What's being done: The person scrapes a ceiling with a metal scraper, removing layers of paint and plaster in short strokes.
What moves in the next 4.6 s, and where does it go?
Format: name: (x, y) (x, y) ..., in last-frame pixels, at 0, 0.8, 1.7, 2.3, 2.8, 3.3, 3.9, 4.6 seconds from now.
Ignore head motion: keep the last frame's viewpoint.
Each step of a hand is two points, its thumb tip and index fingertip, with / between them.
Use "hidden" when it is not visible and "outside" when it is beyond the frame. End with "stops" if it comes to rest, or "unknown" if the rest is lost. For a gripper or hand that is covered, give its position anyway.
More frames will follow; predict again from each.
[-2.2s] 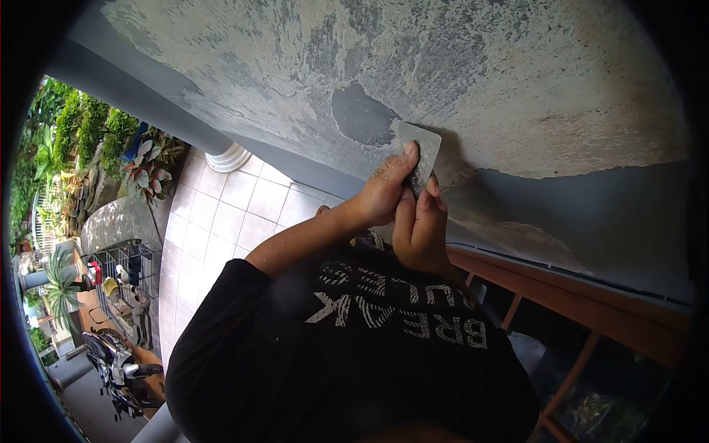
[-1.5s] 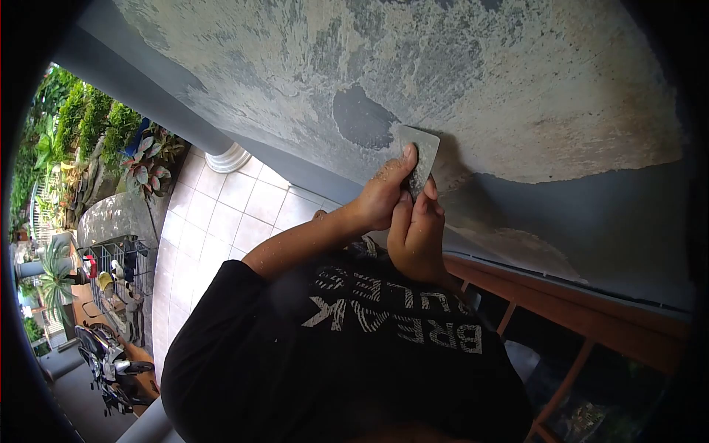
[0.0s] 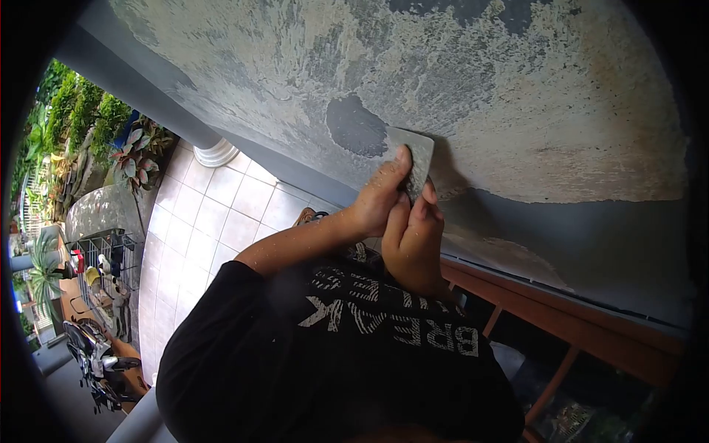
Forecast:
right hand: (401, 204)/(405, 194) (390, 212)/(394, 203) (394, 209)/(402, 184) (392, 215)/(398, 188) (393, 206)/(402, 176) (390, 210)/(395, 188) (389, 199)/(396, 177) (394, 204)/(401, 180)

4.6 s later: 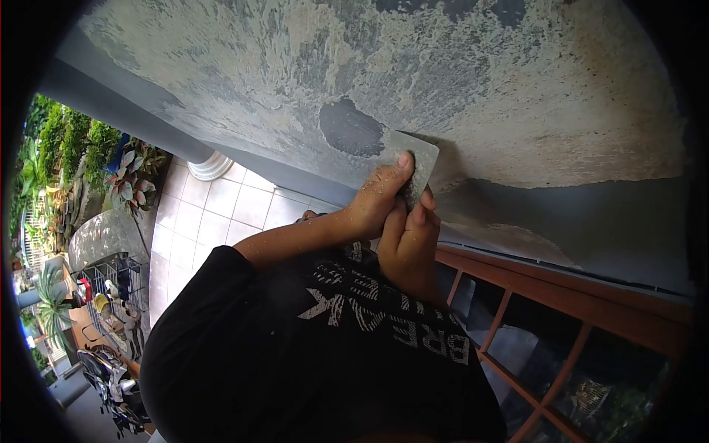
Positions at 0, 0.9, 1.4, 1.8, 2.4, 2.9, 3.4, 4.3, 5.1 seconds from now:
metal paint scraper: (419, 171) (407, 168) (404, 162) (413, 167) (411, 169) (404, 173) (417, 176) stops
left hand: (400, 151)/(426, 201) (392, 147)/(415, 202) (384, 143)/(412, 197) (394, 150)/(420, 201) (391, 147)/(421, 197) (387, 150)/(411, 202) (402, 157)/(424, 206) (398, 155)/(417, 214) (403, 155)/(422, 213)
right hand: (396, 203)/(401, 178) (386, 201)/(392, 178) (385, 200)/(385, 177) (391, 206)/(394, 185) (389, 203)/(397, 177) (381, 206)/(390, 180) (395, 218)/(387, 207) (390, 215)/(390, 208) (393, 213)/(393, 209)

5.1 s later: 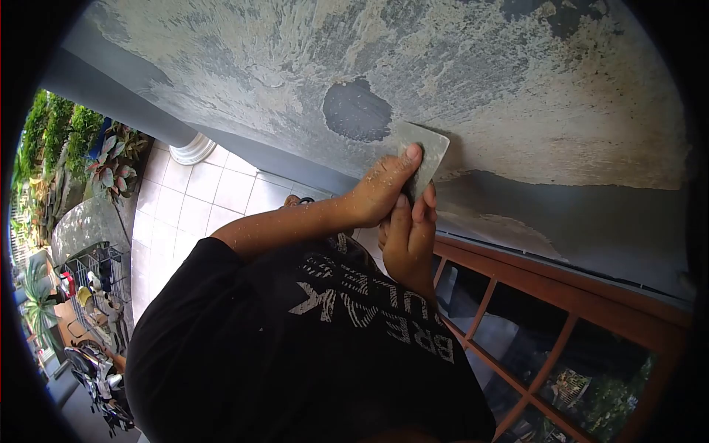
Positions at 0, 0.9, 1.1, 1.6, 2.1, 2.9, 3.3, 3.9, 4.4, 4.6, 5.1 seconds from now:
metal paint scraper: (427, 162) (413, 159) (423, 163) (415, 155) (395, 133) (415, 162) (412, 159) (410, 150) stops
left hand: (411, 142)/(426, 201) (394, 143)/(419, 199) (403, 145)/(423, 199) (394, 142)/(420, 196) (373, 126)/(413, 180) (399, 142)/(420, 203) (396, 139)/(417, 201) (388, 134)/(414, 195) (398, 137)/(424, 194) (398, 132)/(424, 192) (397, 133)/(424, 186)
right hand: (396, 200)/(395, 196) (391, 197)/(395, 198) (399, 201)/(397, 201) (394, 193)/(396, 185) (387, 176)/(388, 167) (391, 194)/(395, 197) (392, 196)/(395, 200) (393, 189)/(396, 179) (395, 194)/(397, 193) (395, 187)/(399, 187) (399, 199)/(392, 205)

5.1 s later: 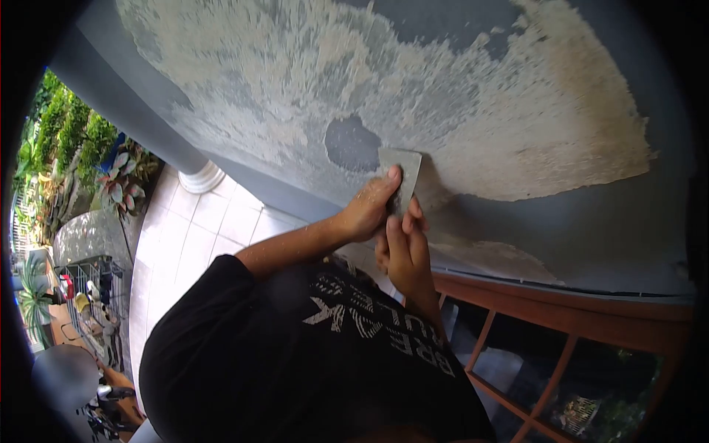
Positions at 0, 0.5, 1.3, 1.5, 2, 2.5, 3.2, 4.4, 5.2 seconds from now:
metal paint scraper: (405, 179) (415, 186) (409, 187) (406, 180) (407, 184) (393, 170) (406, 182) (386, 158) (407, 177)
left hand: (389, 163)/(414, 211) (403, 169)/(419, 219) (390, 169)/(413, 222) (387, 165)/(413, 215) (390, 169)/(412, 222) (374, 159)/(406, 207) (388, 167)/(410, 221) (362, 147)/(397, 196) (391, 167)/(409, 221)
right hand: (391, 222)/(385, 228) (395, 226)/(392, 219) (393, 225)/(396, 205) (391, 223)/(396, 209) (388, 230)/(393, 214) (384, 214)/(389, 211) (386, 224)/(388, 223) (374, 203)/(379, 187) (386, 223)/(389, 211)

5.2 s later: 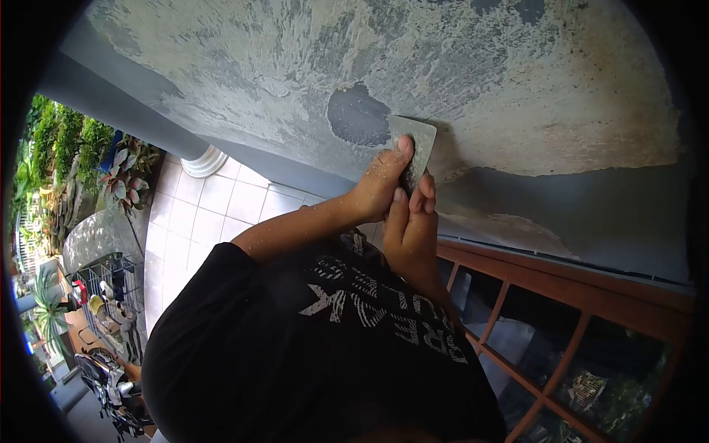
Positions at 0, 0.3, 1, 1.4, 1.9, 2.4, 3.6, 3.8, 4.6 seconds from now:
metal paint scraper: (419, 150) (418, 150) (427, 155) (423, 154) (401, 133) (420, 148) (365, 121) (385, 144) (403, 156)
left hand: (401, 140)/(423, 197) (397, 137)/(422, 196) (408, 139)/(430, 199) (405, 136)/(425, 198) (376, 120)/(415, 176) (397, 130)/(426, 191) (333, 106)/(380, 162) (370, 127)/(398, 173) (394, 137)/(409, 201)
right hand: (398, 200)/(400, 186) (396, 200)/(399, 185) (399, 202)/(408, 181) (392, 198)/(397, 201) (391, 180)/(389, 165) (401, 192)/(404, 172) (362, 175)/(369, 178) (378, 196)/(374, 200) (391, 204)/(386, 214)

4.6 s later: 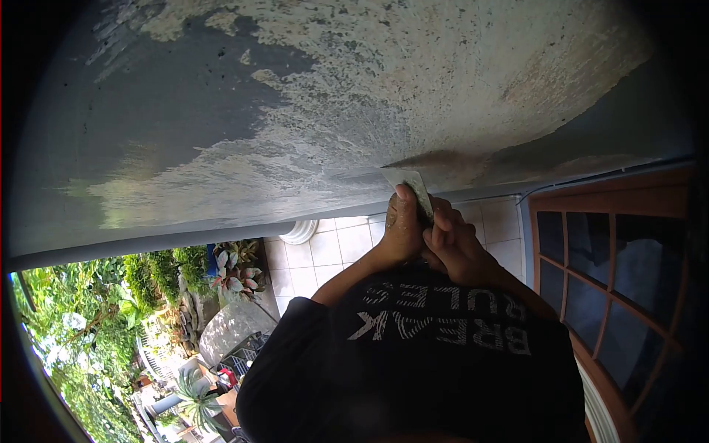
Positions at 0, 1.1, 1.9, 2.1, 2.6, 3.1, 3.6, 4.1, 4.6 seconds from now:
metal paint scraper: (415, 188) (427, 181) (412, 182) (427, 185) (419, 183) (394, 181) (428, 181) (414, 182) (411, 183)
left hand: (390, 185)/(441, 228) (397, 174)/(454, 209) (384, 190)/(445, 221) (393, 190)/(448, 232) (397, 191)/(449, 231) (383, 191)/(440, 226) (400, 190)/(456, 229) (393, 188)/(447, 228) (388, 193)/(444, 228)
right hand: (429, 236)/(432, 244) (437, 226)/(437, 231) (427, 223)/(421, 202) (431, 231)/(425, 209) (430, 234)/(427, 214) (417, 225)/(413, 196) (442, 232)/(438, 203) (427, 227)/(427, 199) (424, 225)/(421, 193)

